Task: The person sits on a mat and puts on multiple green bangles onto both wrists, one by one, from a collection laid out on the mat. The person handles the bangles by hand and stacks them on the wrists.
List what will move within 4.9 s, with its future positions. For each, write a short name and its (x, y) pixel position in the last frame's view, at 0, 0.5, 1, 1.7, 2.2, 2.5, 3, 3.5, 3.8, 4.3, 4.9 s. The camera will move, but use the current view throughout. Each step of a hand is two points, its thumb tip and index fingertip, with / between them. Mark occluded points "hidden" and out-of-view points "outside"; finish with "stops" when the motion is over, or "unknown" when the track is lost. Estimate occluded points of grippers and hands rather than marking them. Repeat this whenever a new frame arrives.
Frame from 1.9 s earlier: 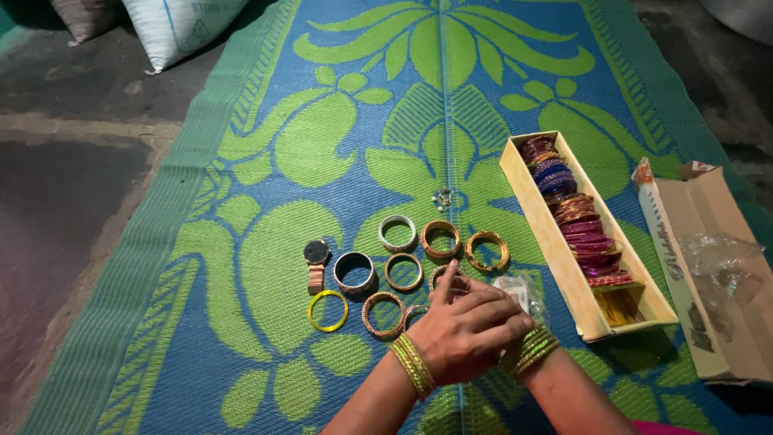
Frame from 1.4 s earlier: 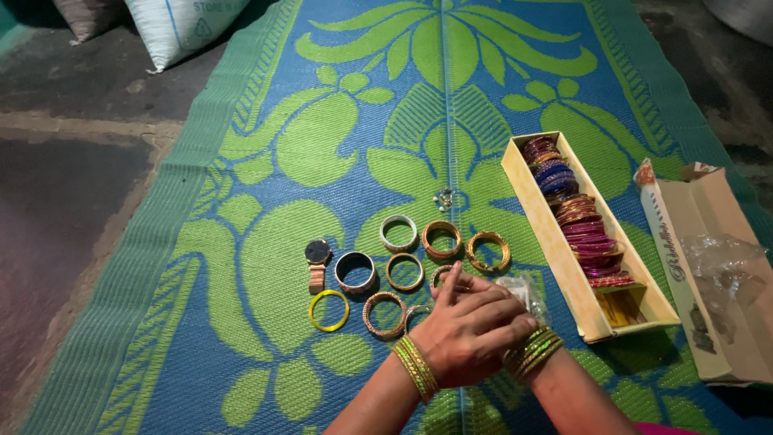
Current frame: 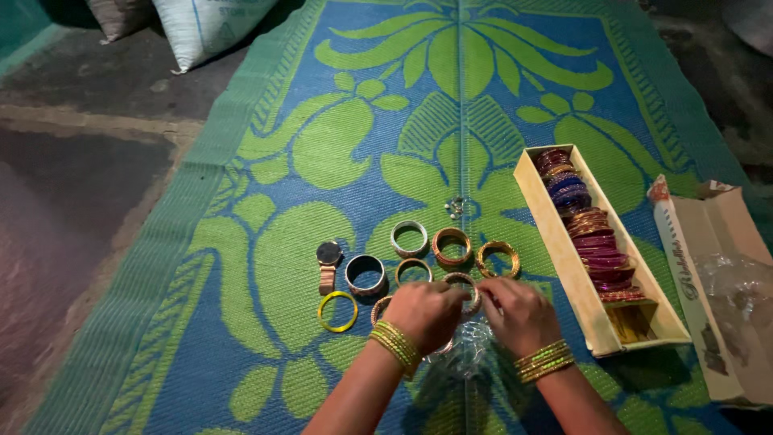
left hand: (462, 303)/(463, 299) (472, 301)/(479, 290) (489, 319)/(511, 294) (505, 366)/(542, 341) (501, 379)/(544, 348) (493, 393)/(544, 332) (421, 255)/(420, 235) (461, 279)/(475, 268) (470, 302)/(477, 291) (475, 332)/(482, 304) (471, 311)/(479, 300)
right hand: (481, 295)/(481, 284) (479, 296)/(476, 283) (482, 290)/(484, 289) (444, 335)/(443, 288) (445, 340)/(451, 292) (456, 327)/(454, 297) (449, 322)/(436, 300) (438, 345)/(426, 334) (436, 353)/(413, 332) (440, 365)/(426, 355) (426, 371)/(411, 338)

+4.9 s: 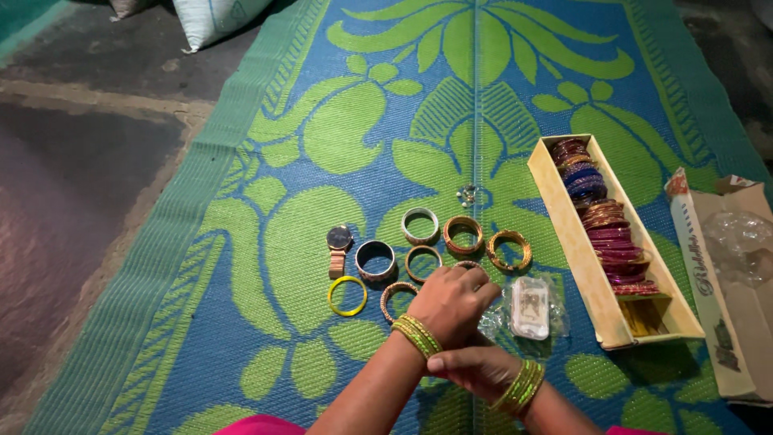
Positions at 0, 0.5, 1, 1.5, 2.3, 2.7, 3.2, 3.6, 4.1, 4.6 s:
left hand: (482, 302)/(491, 292) (470, 294)/(480, 268) (508, 328)/(519, 299) (527, 345)/(569, 329) (504, 386)/(564, 345) (511, 375)/(570, 351) (520, 416)/(564, 357) (508, 392)/(567, 361) (524, 317)/(535, 266) (451, 250)/(461, 245)
right hand: (435, 360)/(420, 327) (453, 317)/(439, 303) (511, 276)/(501, 273) (457, 348)/(442, 318) (455, 362)/(437, 331) (451, 368)/(431, 335) (452, 370)/(432, 334) (452, 365)/(435, 325) (471, 309)/(468, 297) (481, 295)/(478, 283)

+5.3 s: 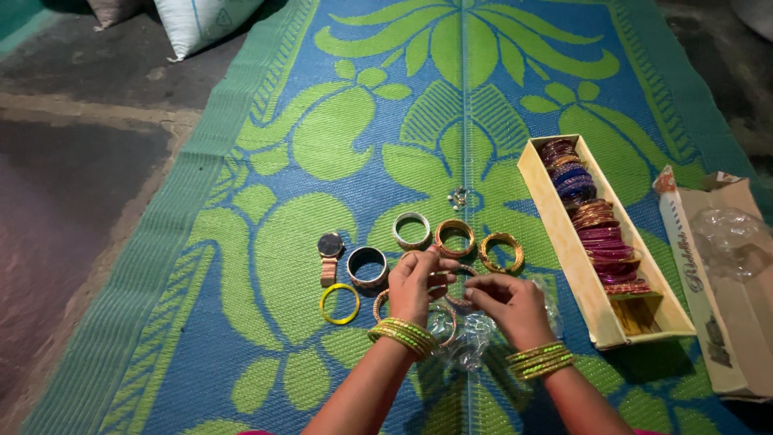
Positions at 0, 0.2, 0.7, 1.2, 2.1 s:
left hand: (430, 245)/(437, 261) (434, 248)/(439, 265) (451, 260)/(443, 264) (447, 301)/(443, 293) (444, 288)/(439, 285)
right hand: (470, 292)/(467, 283) (470, 290)/(467, 282) (470, 289)/(465, 281) (460, 301)/(461, 290) (458, 304)/(457, 291)

